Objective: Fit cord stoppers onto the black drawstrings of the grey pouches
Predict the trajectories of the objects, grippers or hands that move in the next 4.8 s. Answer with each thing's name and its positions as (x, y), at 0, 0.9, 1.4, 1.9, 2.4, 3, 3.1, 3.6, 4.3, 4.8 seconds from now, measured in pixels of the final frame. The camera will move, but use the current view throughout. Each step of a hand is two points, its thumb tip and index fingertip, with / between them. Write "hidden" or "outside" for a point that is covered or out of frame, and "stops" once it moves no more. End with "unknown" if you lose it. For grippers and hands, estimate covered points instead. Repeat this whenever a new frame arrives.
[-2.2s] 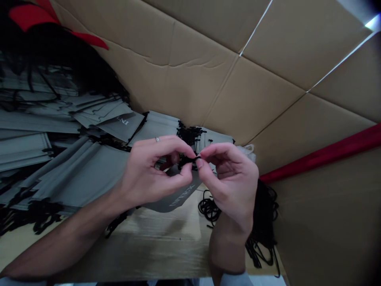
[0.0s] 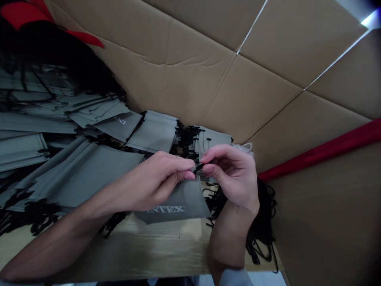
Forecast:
grey INTEX pouch with black drawstring: (173, 200) (167, 200) (152, 181) (164, 197) (163, 189) (173, 191) (174, 191) (176, 185) (169, 191) (170, 199)
left hand: (192, 172)/(177, 188) (192, 173)/(175, 185) (186, 175)/(180, 185) (193, 163)/(196, 153) (187, 160)/(188, 160) (195, 163)/(192, 155) (195, 163)/(195, 155) (191, 163)/(191, 174) (189, 161)/(191, 165) (186, 169)/(186, 170)
right hand: (199, 168)/(203, 163) (202, 157)/(210, 151) (200, 154)/(202, 158) (196, 157)/(195, 154) (192, 159)/(188, 156) (194, 155)/(195, 155) (199, 152)/(199, 157) (195, 157)/(189, 156) (193, 161)/(193, 157) (188, 172)/(187, 170)

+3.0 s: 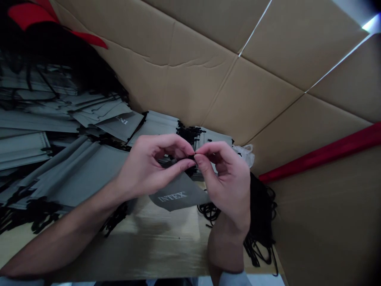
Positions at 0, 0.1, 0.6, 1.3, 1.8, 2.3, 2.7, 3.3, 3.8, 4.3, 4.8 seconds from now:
grey INTEX pouch with black drawstring: (174, 191) (176, 191) (177, 185) (170, 191) (171, 199) (171, 201) (177, 193) (181, 200) (184, 187) (162, 135) (178, 141)
left hand: (196, 163)/(194, 155) (197, 164)/(197, 156) (192, 164)/(192, 174) (190, 162)/(193, 165) (188, 169)/(188, 170) (191, 164)/(194, 163) (189, 164)/(181, 180) (179, 157)/(170, 176) (186, 161)/(181, 167) (169, 133)/(155, 125) (187, 153)/(189, 135)
right hand: (196, 156)/(197, 155) (201, 153)/(201, 158) (197, 158)/(191, 157) (194, 162)/(195, 157) (190, 172)/(188, 170) (195, 172)/(190, 171) (187, 173)/(195, 164) (193, 180)/(199, 155) (207, 153)/(209, 157) (175, 182)/(172, 164) (196, 157)/(191, 154)

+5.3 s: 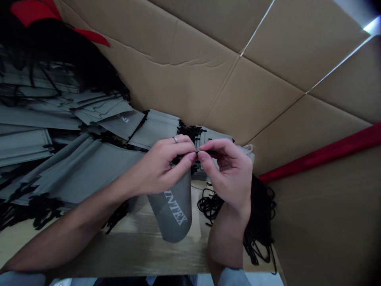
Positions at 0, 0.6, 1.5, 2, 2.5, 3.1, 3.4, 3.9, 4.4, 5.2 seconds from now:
grey INTEX pouch with black drawstring: (171, 199) (163, 215) (185, 191) (178, 205) (170, 204) (177, 215) (184, 217) (173, 200) (186, 214) (186, 169)
left hand: (196, 155)/(193, 167) (200, 158)/(195, 177) (190, 157)/(186, 157) (190, 157)/(188, 156) (187, 152)/(187, 161) (183, 164)/(178, 186) (180, 161)/(182, 183) (183, 158)/(174, 177) (175, 156)/(178, 178) (184, 152)/(179, 156)
right hand: (199, 153)/(200, 151) (204, 157)/(207, 152) (194, 165)/(193, 158) (196, 160)/(196, 157) (192, 154)/(185, 153) (194, 176)/(194, 166) (192, 167)/(194, 161) (188, 164)/(187, 167) (192, 159)/(190, 172) (227, 138)/(226, 139)

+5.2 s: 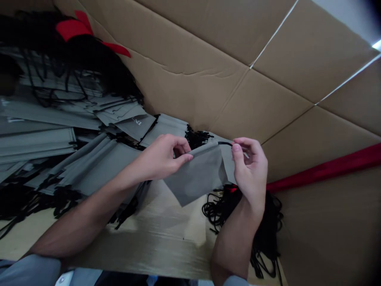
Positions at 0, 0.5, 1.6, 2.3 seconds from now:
grey INTEX pouch with black drawstring: (195, 172) (180, 131) (141, 140) (147, 145)
left hand: (195, 156)/(189, 159) (199, 136)/(189, 143) (184, 277)/(163, 269) outside
right hand: (236, 145)/(235, 146) (199, 152)/(197, 145) (162, 123)/(169, 125) (149, 135)/(150, 125)

